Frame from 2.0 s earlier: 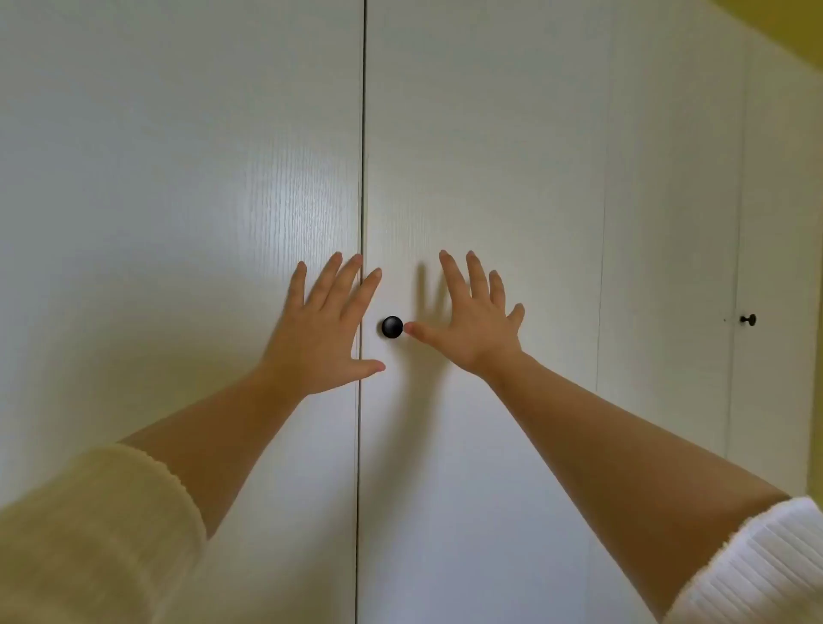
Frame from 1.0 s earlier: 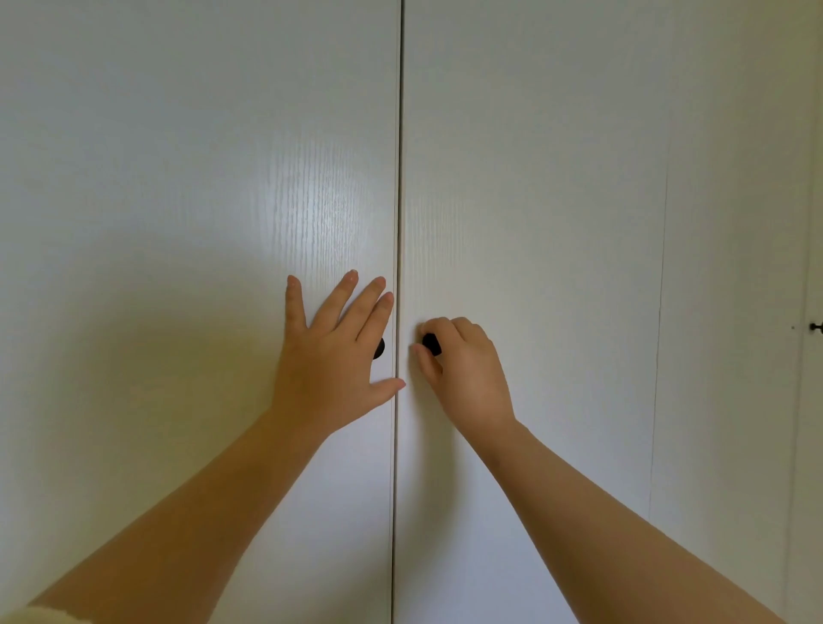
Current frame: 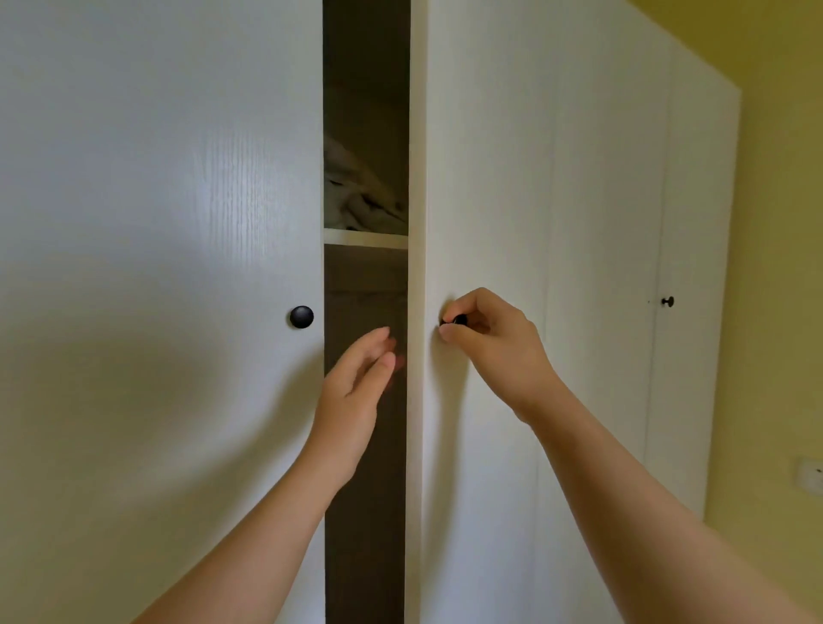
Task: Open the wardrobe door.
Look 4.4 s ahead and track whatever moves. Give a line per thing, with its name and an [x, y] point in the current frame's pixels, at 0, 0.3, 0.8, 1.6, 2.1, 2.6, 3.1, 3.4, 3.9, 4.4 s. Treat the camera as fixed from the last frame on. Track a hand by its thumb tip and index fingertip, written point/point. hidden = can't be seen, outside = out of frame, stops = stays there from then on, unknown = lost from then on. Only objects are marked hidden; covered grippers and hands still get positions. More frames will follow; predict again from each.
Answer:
white wardrobe door with black knob: [482, 315] [531, 328] [633, 330] [637, 328] [645, 320] [645, 320] [645, 320] [645, 320] [645, 320] hidden
white wardrobe door with black knob: [161, 309] [161, 309] [161, 309] [161, 309] [161, 309] [161, 309] [161, 309] [70, 284] [107, 333] outside
left hand: [395, 354]/[402, 324] [583, 421]/[563, 358] outside/[748, 349] outside [748, 405]/[739, 354] [348, 374]/[356, 346] [295, 329]/[303, 292] [295, 302]/[306, 305] [301, 325]/[316, 322] unknown
right hand: [442, 319]/[440, 319] [567, 312]/[575, 333] [785, 318]/[771, 318] outside outside [458, 353]/[443, 354] [373, 372]/[357, 375] [377, 379]/[362, 383] [353, 358]/[323, 344] [82, 521]/[76, 484]

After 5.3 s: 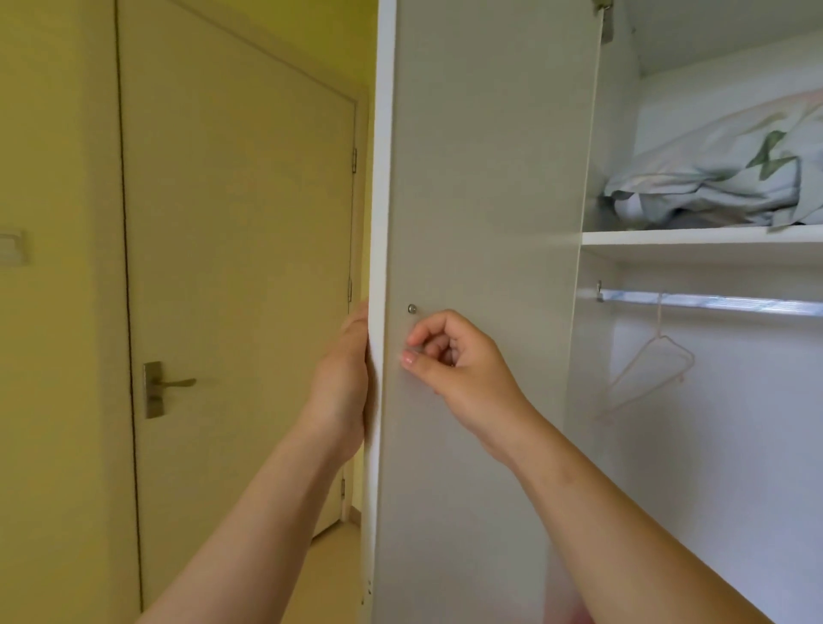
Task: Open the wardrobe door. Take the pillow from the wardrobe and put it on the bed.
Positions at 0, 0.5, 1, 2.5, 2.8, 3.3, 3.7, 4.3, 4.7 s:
white wardrobe door with black knob: [478, 309] [666, 132] stops
floral pillow: [752, 154] [752, 154] [752, 154] [752, 154] outside outside outside outside outside
left hand: [381, 318]/[417, 310] [441, 213]/[468, 184] [749, 197]/[761, 184] [808, 179]/[778, 130] [759, 152]/[753, 152] outside outside outside outside
right hand: [397, 353]/[408, 346] [461, 307]/[472, 296] outside outside outside outside outside outside outside

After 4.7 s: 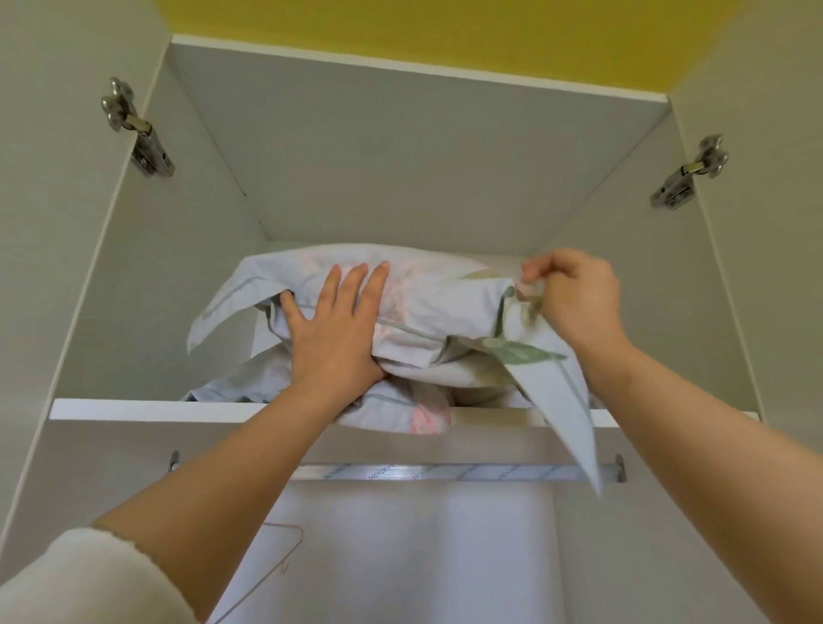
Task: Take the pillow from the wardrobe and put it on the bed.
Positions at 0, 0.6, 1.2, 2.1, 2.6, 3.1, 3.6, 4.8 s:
floral pillow: [411, 302] [440, 301] [476, 309] [533, 391] [488, 415] [465, 422] [489, 446] outside
left hand: [397, 352]/[378, 255] [428, 357]/[421, 255] [421, 379]/[423, 279] [488, 321]/[463, 305] [460, 337]/[432, 347] [493, 312]/[434, 272] [437, 326]/[410, 337] outside
right hand: [550, 276]/[517, 268] [568, 327]/[549, 306] [522, 301]/[507, 280] [493, 397]/[470, 399] [525, 344]/[559, 326] [545, 426]/[543, 405] [557, 297]/[604, 276] outside

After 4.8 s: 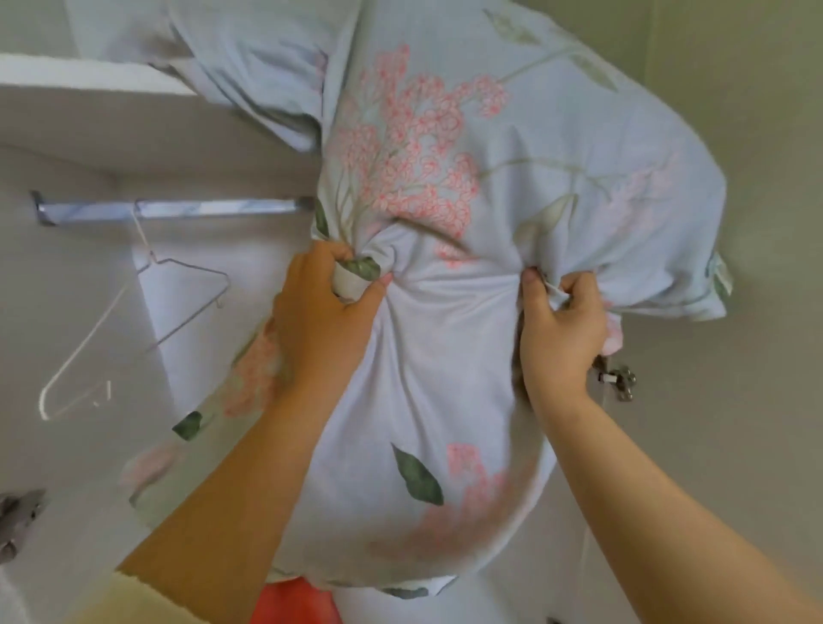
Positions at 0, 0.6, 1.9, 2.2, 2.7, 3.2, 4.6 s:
floral pillow: [431, 322] outside hidden hidden hidden hidden hidden
left hand: [389, 269]/[355, 270] outside/[533, 596] unknown
right hand: [534, 268]/[555, 303] outside unknown

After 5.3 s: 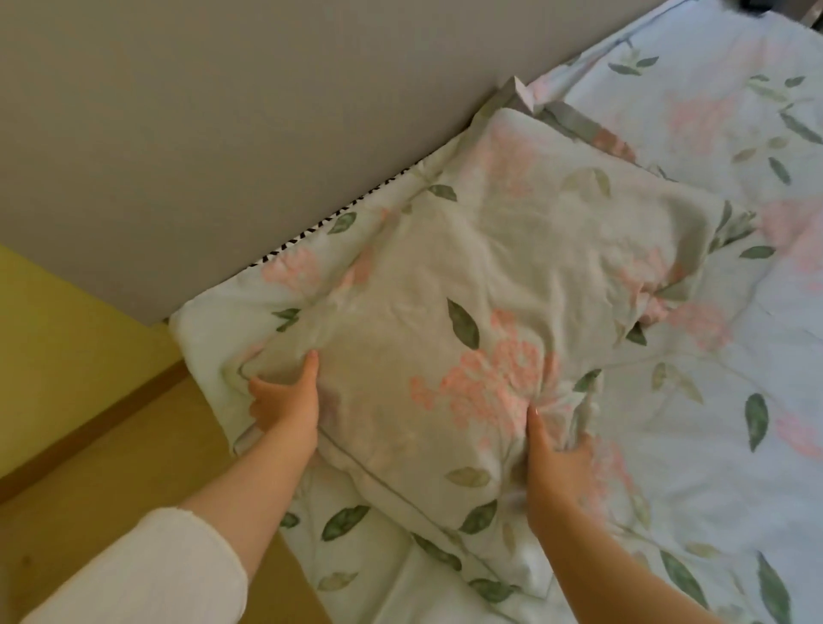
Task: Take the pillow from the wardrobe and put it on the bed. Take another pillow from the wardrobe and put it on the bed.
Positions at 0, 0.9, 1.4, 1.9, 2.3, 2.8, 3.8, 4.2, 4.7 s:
floral pillow: [489, 335] [465, 283] [458, 307] [443, 293] [439, 298] [478, 293] stops
left hand: [313, 349]/[256, 376] [209, 219]/[190, 203] [292, 348]/[302, 356] [277, 372]/[264, 382] [296, 426]/[290, 430] [314, 567]/[304, 554] unknown
right hand: [534, 403]/[581, 425] [483, 378]/[466, 388] [391, 447]/[410, 442] [352, 475]/[375, 479] [359, 545]/[373, 561] outside unknown

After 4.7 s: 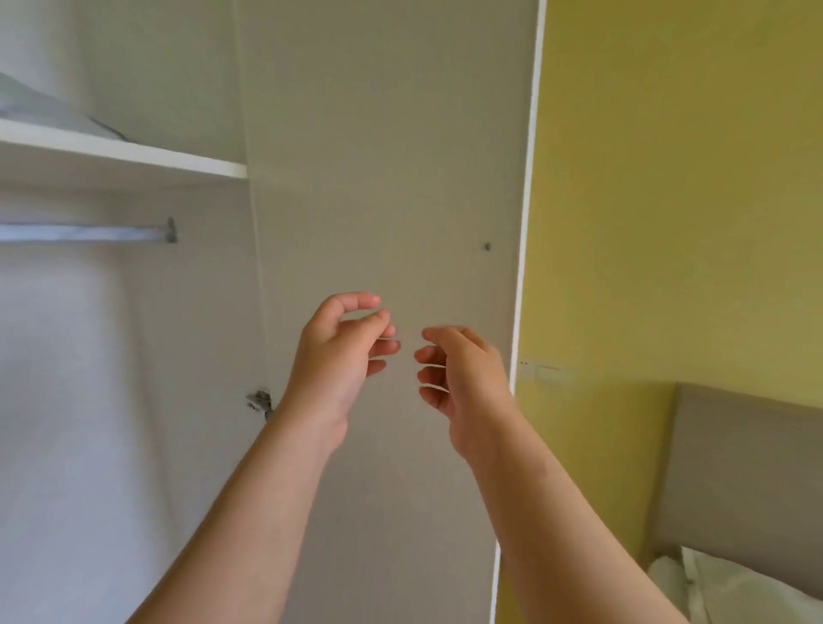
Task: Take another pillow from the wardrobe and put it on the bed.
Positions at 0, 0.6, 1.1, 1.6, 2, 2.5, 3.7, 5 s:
floral pillow: [45, 109] [45, 109] [45, 109] outside outside outside outside outside
left hand: [380, 309]/[385, 297] outside outside outside outside outside outside outside
right hand: [425, 340]/[419, 336] outside outside outside outside outside outside outside

